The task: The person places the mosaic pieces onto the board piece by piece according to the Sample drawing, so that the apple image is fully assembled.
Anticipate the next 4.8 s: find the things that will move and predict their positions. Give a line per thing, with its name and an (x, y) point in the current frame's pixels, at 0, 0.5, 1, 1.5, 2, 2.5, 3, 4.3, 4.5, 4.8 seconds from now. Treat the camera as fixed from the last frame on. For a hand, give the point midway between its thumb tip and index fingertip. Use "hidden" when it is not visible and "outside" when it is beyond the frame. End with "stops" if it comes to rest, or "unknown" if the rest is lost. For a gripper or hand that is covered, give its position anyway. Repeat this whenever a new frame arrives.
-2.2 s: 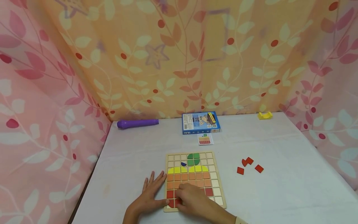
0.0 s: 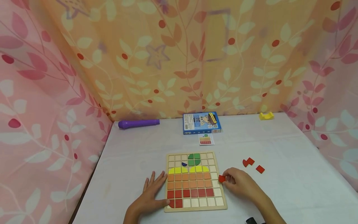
red square tile: (222, 179) (195, 198) (186, 203) stops
red square tile: (251, 161) (251, 161) (251, 161) (251, 161) (251, 161) hidden hidden (193, 201) stops
red quarter-circle tile: (245, 163) (245, 163) (245, 163) (245, 163) (244, 163) (244, 164) (234, 174) stops
right hand: (223, 182) (196, 200) (184, 207) (186, 211) (231, 168) (243, 167) (234, 174) (189, 206) (189, 209) (194, 213)

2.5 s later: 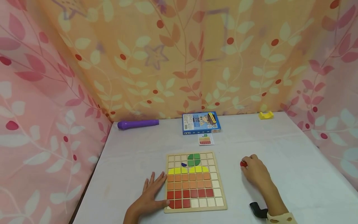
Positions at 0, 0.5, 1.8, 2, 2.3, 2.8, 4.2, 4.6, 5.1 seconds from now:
red square tile: (261, 169) (261, 169) (261, 169) (261, 169) (261, 169) (261, 169) (250, 177) (224, 187) (202, 201)
red quarter-circle tile: (243, 164) (233, 174) stops
right hand: (243, 167) (234, 174) (189, 207) (189, 209) (193, 214) (235, 173) (249, 180) (223, 191) (202, 207)

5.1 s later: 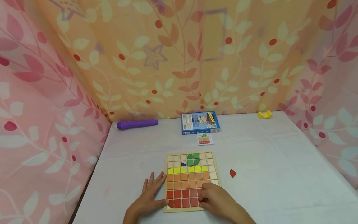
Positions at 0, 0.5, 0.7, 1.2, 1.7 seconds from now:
right hand: (201, 206) (224, 176) (230, 178) (230, 178) (229, 181)

